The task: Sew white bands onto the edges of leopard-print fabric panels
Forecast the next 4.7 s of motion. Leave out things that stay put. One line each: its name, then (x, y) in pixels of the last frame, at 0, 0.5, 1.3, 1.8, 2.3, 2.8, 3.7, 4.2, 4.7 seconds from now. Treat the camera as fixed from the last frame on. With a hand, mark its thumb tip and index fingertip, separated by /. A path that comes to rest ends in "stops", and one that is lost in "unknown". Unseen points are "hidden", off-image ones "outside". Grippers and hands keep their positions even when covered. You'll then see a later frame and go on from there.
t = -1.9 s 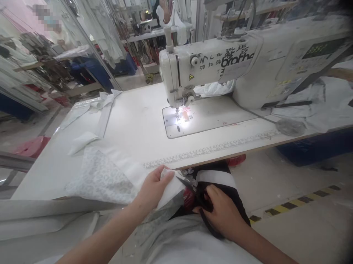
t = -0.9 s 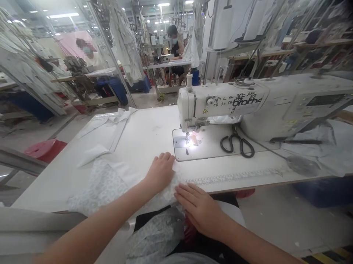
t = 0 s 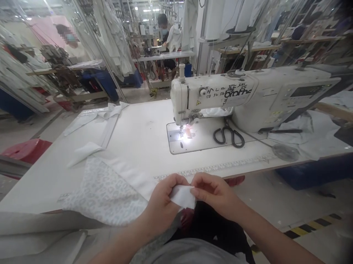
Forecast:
leopard-print panel with white trim: (116, 194) (145, 217) (160, 233) (168, 246) outside outside outside hidden hidden
leopard-print fabric panel: hidden hidden hidden hidden hidden (155, 223) (167, 235) (102, 187) (142, 183)
left hand: (188, 195)/(187, 193) (200, 217)/(198, 219) (180, 204)/(188, 215) (187, 230)/(189, 239) outside (141, 221)/(140, 229) (168, 233)/(171, 224) (85, 135)/(81, 136) (161, 182)/(165, 165)
right hand: (192, 191)/(196, 195) (193, 218)/(193, 207) (200, 200)/(195, 202) (197, 216)/(188, 222) (207, 241)/(203, 245) (168, 206)/(170, 205) (179, 218)/(182, 223) (171, 205)/(171, 201) (186, 212)/(180, 201)

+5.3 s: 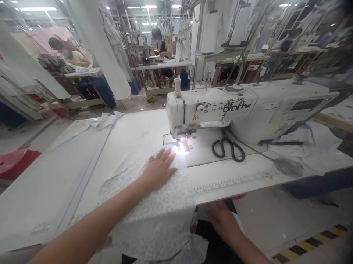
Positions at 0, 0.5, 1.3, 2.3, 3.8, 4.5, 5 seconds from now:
leopard-print fabric panel: (150, 197) (152, 195) (152, 195) (151, 186) (150, 178) (146, 182) (151, 179)
white fabric band: hidden (208, 246) (183, 214) (182, 186) (183, 178) (183, 185) (184, 180)
left hand: (176, 166)/(176, 153) (211, 243)/(222, 230) (176, 161)/(179, 166) (174, 152)/(174, 155) (180, 158)/(183, 149) (182, 174)/(185, 164) (178, 165)/(179, 154)
right hand: (208, 213)/(201, 206) (211, 248)/(219, 249) (190, 242)/(189, 249) unknown

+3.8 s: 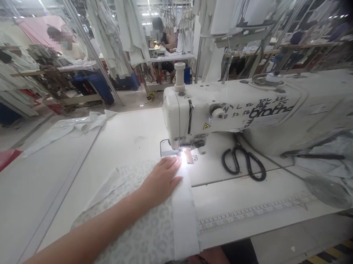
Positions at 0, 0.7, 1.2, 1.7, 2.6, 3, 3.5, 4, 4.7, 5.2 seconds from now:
leopard-print fabric panel: (138, 213) (132, 219) (140, 209) (148, 210) (128, 214) (134, 204) (135, 192) (140, 193) (136, 197) (134, 190)
white fabric band: (184, 207) (184, 218) (186, 208) (188, 210) (189, 228) (185, 208) (183, 199) (185, 196) (184, 200) (181, 196)
left hand: (181, 176)/(184, 163) (183, 202)/(188, 184) (178, 187)/(179, 170) (147, 184)/(145, 167) (183, 236)/(188, 210) (180, 211)/(182, 181) (176, 194)/(181, 179) (178, 199)/(182, 182) (176, 179)/(179, 165) (140, 181)/(138, 163)

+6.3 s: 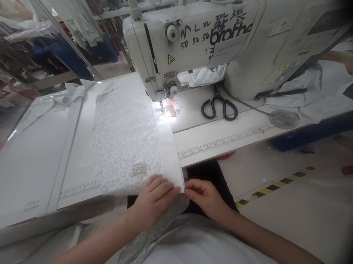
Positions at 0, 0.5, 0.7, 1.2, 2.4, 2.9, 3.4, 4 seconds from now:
leopard-print fabric panel: (126, 139) (125, 140) (125, 140) (119, 141) (120, 127) (117, 116) (119, 115) (119, 110)
white fabric band: (168, 147) (168, 146) (167, 146) (164, 144) (154, 114) (150, 105) (149, 104) (148, 102)
left hand: (173, 193)/(182, 190) (172, 195)/(181, 191) (172, 194)/(182, 190) (165, 172)/(169, 171) (157, 133)/(160, 122) (155, 124)/(165, 121) (155, 126)/(165, 123) (154, 117)/(162, 115)
right hand: (183, 190)/(181, 196) (183, 192)/(185, 201) (190, 190)/(188, 195) (184, 189)/(177, 194) (166, 124)/(168, 134) (163, 118)/(162, 124) (169, 123)/(163, 125) (168, 119)/(163, 117)

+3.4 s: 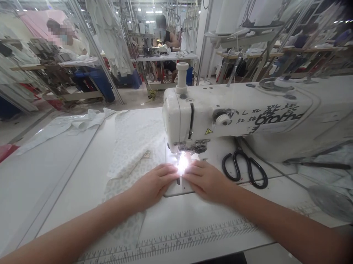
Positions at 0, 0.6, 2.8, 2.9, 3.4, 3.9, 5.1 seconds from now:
leopard-print fabric panel: (135, 161) (136, 154) (87, 182) (78, 196) (94, 169) (100, 165) (104, 162)
white fabric band: (169, 153) (168, 148) (57, 225) (51, 237) (73, 201) (86, 191) (92, 186)
left hand: (173, 182)/(184, 178) (172, 169)/(181, 166) unknown
right hand: (190, 181)/(182, 181) (188, 174)/(182, 168) outside/(91, 229) outside/(93, 252) (185, 200)/(179, 182) (188, 192)/(181, 177) (185, 193)/(181, 172)

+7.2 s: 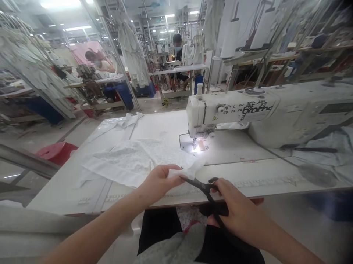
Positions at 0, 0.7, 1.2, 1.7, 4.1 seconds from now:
black scissors: (212, 197) (240, 210) (236, 211) (251, 158) (254, 176)
leopard-print fabric panel: (141, 161) (149, 171) (152, 169) (152, 168) (162, 262)
white fabric band: (130, 177) (138, 191) (138, 190) (135, 187) (155, 229)
left hand: (187, 176)/(187, 179) (204, 193)/(200, 191) (205, 198)/(199, 195) (183, 188)/(187, 179) (143, 244)/(140, 233)
right hand: (216, 211)/(215, 198) (235, 222)/(249, 218) (231, 222)/(251, 223) (250, 170)/(248, 162) (181, 224)/(185, 227)

